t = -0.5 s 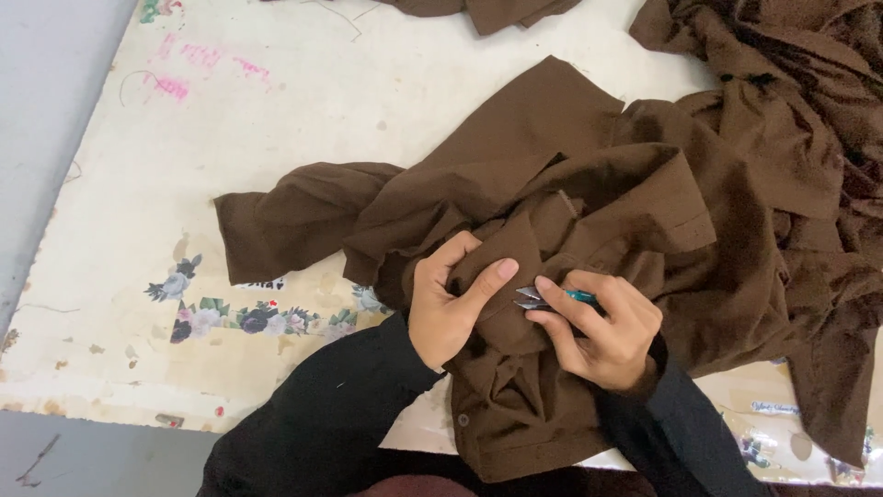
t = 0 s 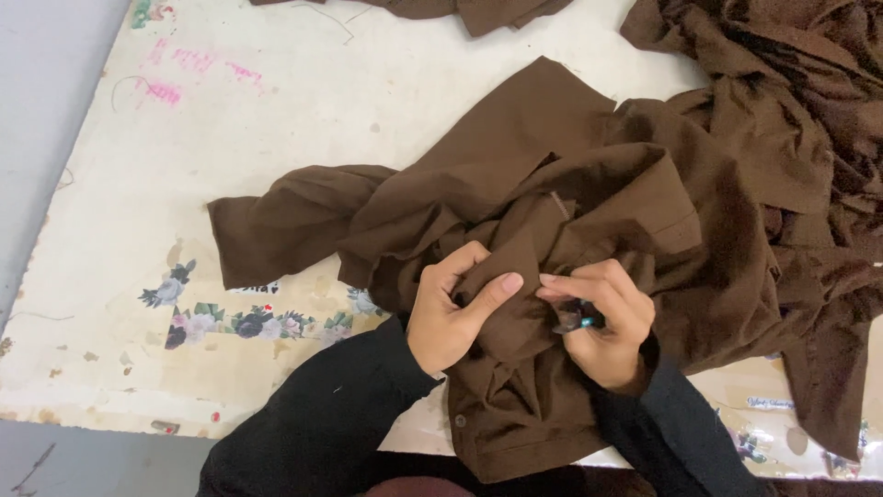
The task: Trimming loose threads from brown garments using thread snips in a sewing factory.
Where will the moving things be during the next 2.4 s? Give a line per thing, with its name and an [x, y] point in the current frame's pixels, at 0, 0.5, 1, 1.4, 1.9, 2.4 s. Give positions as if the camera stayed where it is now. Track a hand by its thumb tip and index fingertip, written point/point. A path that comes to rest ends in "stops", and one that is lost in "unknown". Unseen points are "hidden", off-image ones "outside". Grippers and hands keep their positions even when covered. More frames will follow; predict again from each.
teal-handled thread snips: [578, 323] [591, 349] [577, 299] [561, 292] [547, 338] [571, 339]
left hand: [516, 275]/[500, 291] [492, 260]/[469, 280] [498, 267]/[483, 282] [503, 270]/[487, 286] [515, 278]/[501, 295] [503, 267]/[490, 287]
right hand: [541, 284]/[542, 283] [562, 351]/[575, 331] [563, 312]/[571, 283] [556, 300]/[555, 278] [526, 303]/[518, 303] [535, 311]/[529, 301]

